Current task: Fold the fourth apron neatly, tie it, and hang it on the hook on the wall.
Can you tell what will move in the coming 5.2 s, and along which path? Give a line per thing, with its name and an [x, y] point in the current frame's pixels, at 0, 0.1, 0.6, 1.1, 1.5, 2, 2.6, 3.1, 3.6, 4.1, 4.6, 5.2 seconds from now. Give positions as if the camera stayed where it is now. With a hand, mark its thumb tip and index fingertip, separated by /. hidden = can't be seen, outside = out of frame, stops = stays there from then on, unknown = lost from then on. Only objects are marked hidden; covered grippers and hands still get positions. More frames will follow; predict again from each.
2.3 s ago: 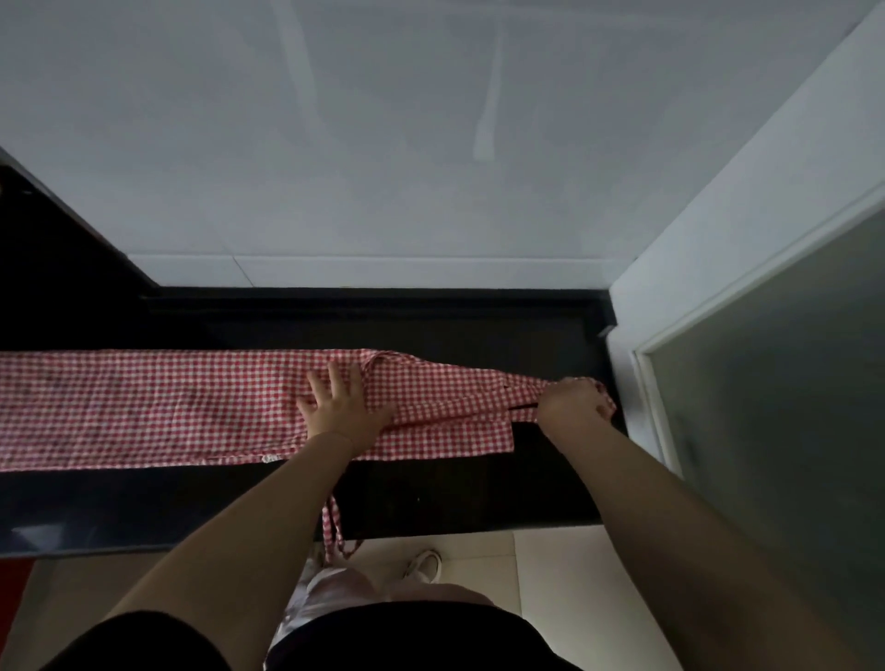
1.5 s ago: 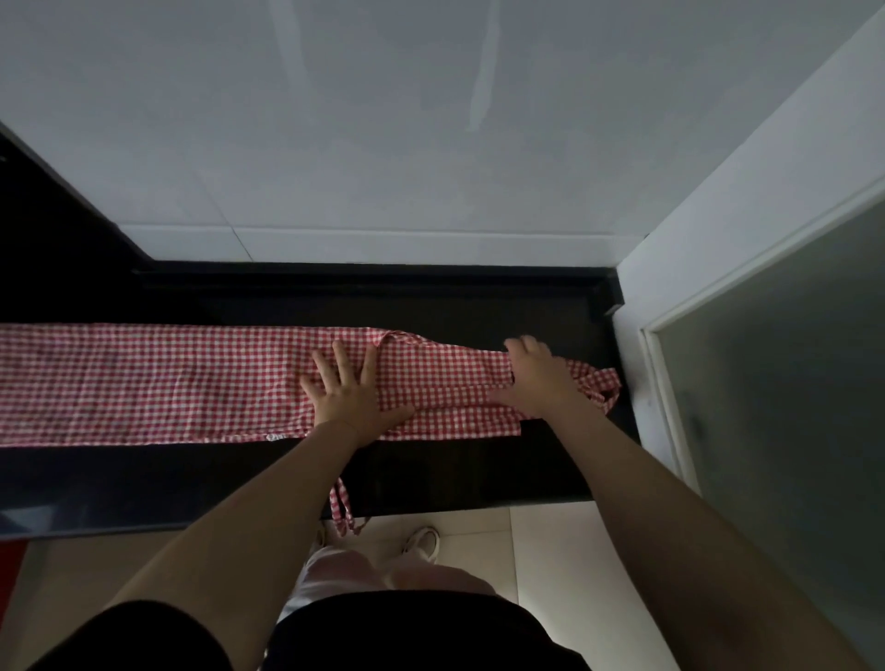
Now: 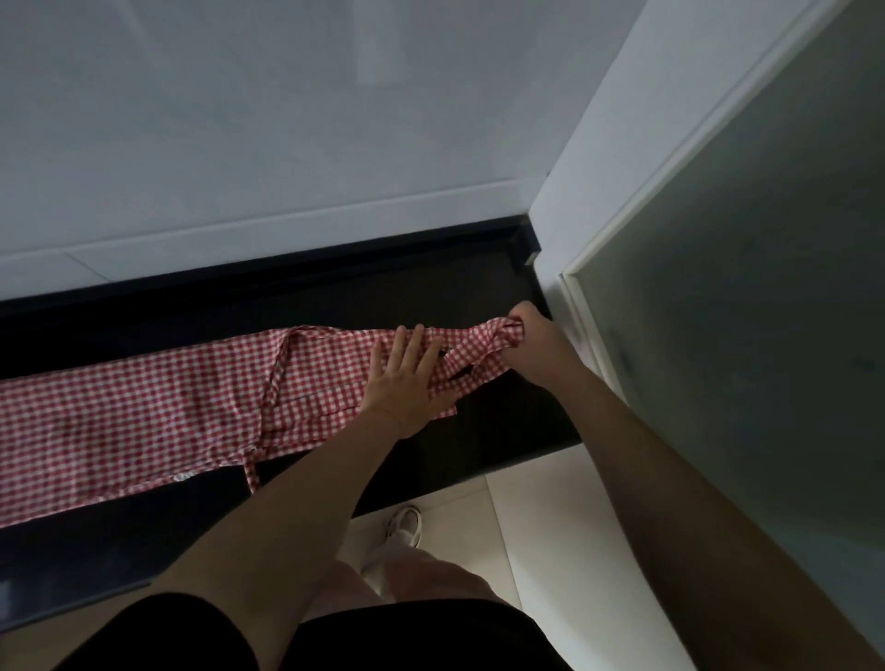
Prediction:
red and white gingham apron: [221, 408] [208, 408] [150, 421] [131, 426] [35, 450] [22, 451] [55, 433] [208, 403] [226, 401] [225, 404] [215, 404] [227, 407]
left hand: [453, 386]/[435, 333] [428, 377]/[422, 326] [401, 367]/[392, 365] [365, 369]/[370, 360] [170, 372]/[184, 366] [120, 413]/[106, 413] [231, 413]/[228, 370] [314, 415]/[319, 379] [310, 410]/[286, 361] [303, 432]/[295, 371] [283, 401]/[291, 386] [243, 420]/[226, 370]
right hand: [498, 336]/[509, 331] [467, 339]/[483, 333] [415, 367]/[401, 355] [413, 385]/[423, 386] [303, 360]/[309, 379] [302, 405]/[300, 395] [303, 399]/[322, 354] [426, 371]/[437, 335] [317, 442]/[325, 362] [312, 416]/[320, 357] [280, 425]/[309, 361] [281, 418]/[298, 364]

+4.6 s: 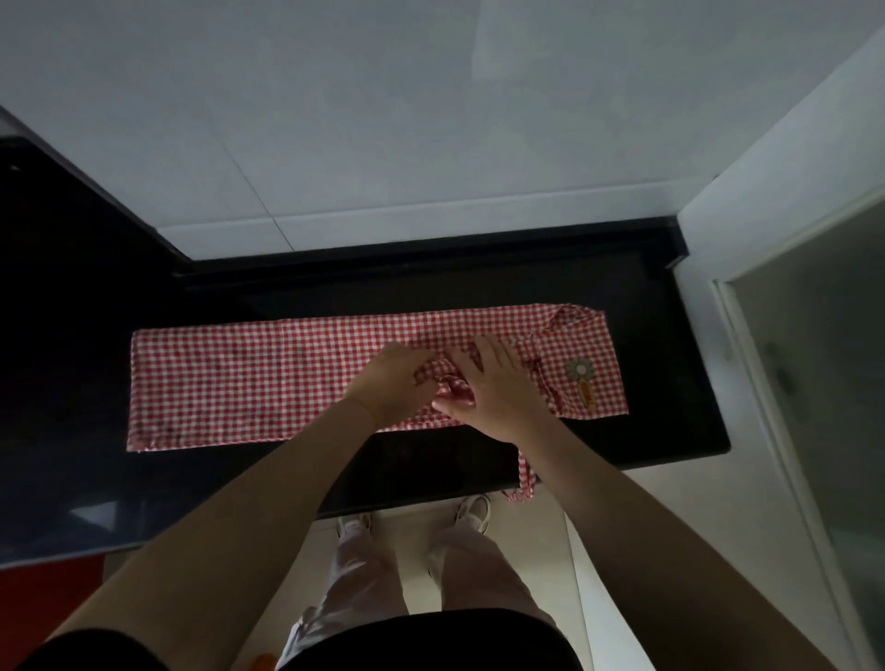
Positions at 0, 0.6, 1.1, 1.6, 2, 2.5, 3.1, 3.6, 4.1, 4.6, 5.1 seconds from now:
red and white gingham apron: [376, 371] [379, 375] [376, 377] [355, 380] [342, 381] [444, 368] [531, 366] [551, 366] [531, 353] [522, 350] [520, 348]
left hand: [434, 376]/[439, 364] [396, 389]/[380, 342] [240, 398]/[205, 365] [156, 378]/[159, 387] [183, 329]/[225, 346] [376, 317]/[379, 333] [490, 358]/[471, 321] [529, 363]/[508, 320] [513, 354]/[490, 315] [448, 406]/[422, 381] [405, 412]/[410, 408]
right hand: [438, 398]/[454, 341] [425, 392]/[442, 344] [326, 390]/[336, 353] [251, 418]/[256, 369] [189, 351]/[205, 354] [469, 331]/[458, 340] [622, 326]/[616, 340] [647, 335]/[644, 354] [595, 348]/[602, 321] [576, 356]/[596, 314] [584, 361]/[597, 327]

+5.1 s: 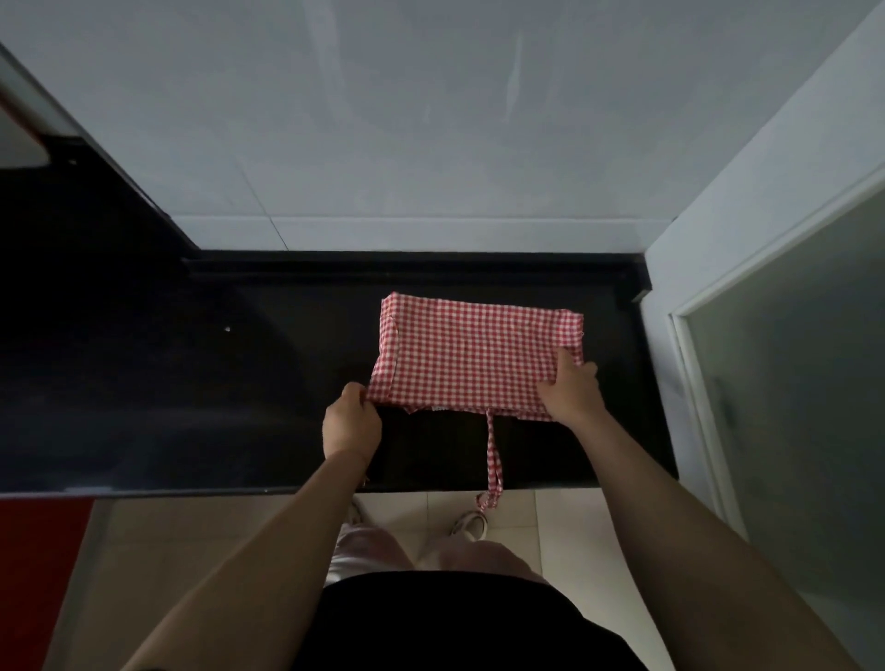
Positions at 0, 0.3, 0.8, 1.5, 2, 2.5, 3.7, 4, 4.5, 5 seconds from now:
left hand: [362, 401]/[369, 400] [384, 351]/[372, 349] [407, 353]/[380, 346] [421, 387]/[406, 340] [422, 411]/[419, 390] [407, 398]/[413, 399] [457, 371]/[454, 332] [473, 395]/[458, 334] [502, 402]/[503, 332] [426, 342]/[418, 326]
right hand: [540, 377]/[557, 347] [537, 378]/[558, 344] [534, 379]/[559, 343] [535, 380]/[567, 341] [448, 414]/[444, 427] [410, 407]/[410, 407] [516, 370]/[527, 338] [545, 362]/[566, 336] [550, 362]/[560, 356] [495, 332]/[498, 323]

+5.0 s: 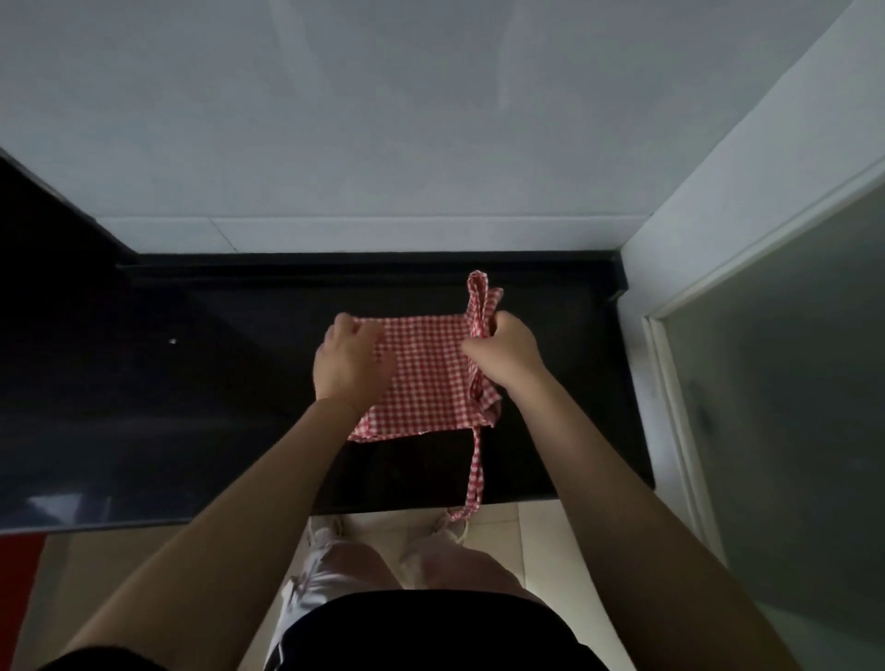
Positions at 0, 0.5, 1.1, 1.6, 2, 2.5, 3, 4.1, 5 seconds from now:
red and white gingham apron: [429, 371] [394, 379] [380, 376] [384, 379] [384, 379] [385, 373] [360, 361] [378, 373] [334, 233]
left hand: [391, 353]/[382, 335] [353, 410]/[342, 355] [379, 368]/[394, 361] [392, 391]/[386, 342] [395, 411]/[377, 341] [412, 415]/[379, 341] [377, 418]/[356, 349] [366, 412]/[367, 357] [314, 208]/[313, 213]
right hand: [464, 342]/[467, 331] [350, 381]/[376, 352] [357, 409]/[358, 398] [397, 372]/[404, 337] [412, 371]/[436, 332] [393, 382]/[424, 356] [358, 382]/[379, 343] [397, 407]/[400, 389] [425, 173]/[423, 152]

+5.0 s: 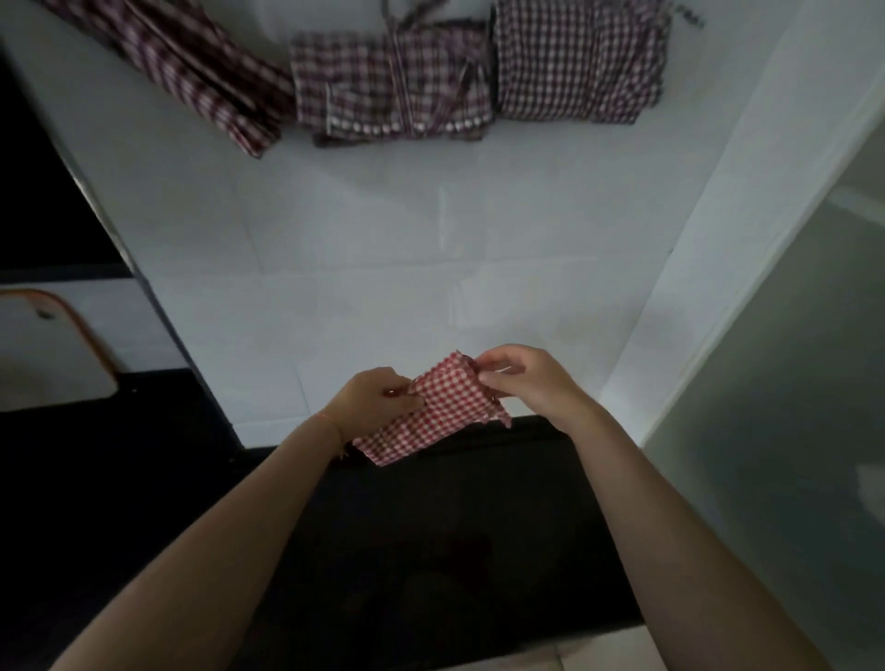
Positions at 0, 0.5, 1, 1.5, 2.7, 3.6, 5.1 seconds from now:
red and white gingham apron: [431, 410] [362, 387] [341, 432] [348, 442] [345, 448] [332, 466] [306, 408]
left hand: [420, 398]/[416, 401] [350, 367]/[359, 361] [332, 426]/[348, 406] [321, 437]/[350, 409] [327, 419]/[358, 429] [326, 460]/[338, 451] [309, 382]/[295, 390]
right hand: [480, 375]/[476, 366] [444, 331]/[445, 336] [421, 354]/[430, 359] [415, 430]/[415, 436] [398, 448]/[395, 464] [415, 450]/[404, 401] [353, 403]/[349, 427]

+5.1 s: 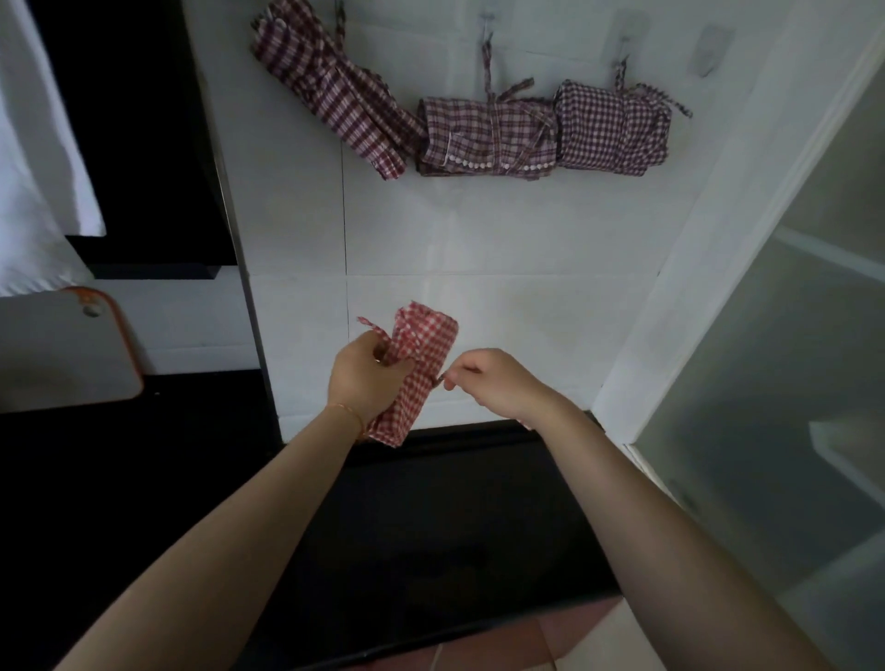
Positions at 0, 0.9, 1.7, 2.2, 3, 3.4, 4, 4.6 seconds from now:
red and white gingham apron: [411, 374] [440, 534] [436, 542] [434, 544] [435, 543] stops
left hand: [412, 353]/[399, 359] [439, 518]/[443, 516] [445, 520]/[445, 523] [438, 516]/[440, 528] [432, 529]/[436, 528] [432, 522]/[435, 526] [423, 527]/[428, 525] [417, 532]/[417, 536]
right hand: [452, 367]/[447, 388] [449, 511]/[441, 520] [451, 511]/[439, 506] [448, 521]/[444, 524] [438, 519]/[439, 524] [433, 520]/[438, 524] [444, 527]/[439, 527] [445, 532]/[450, 518]

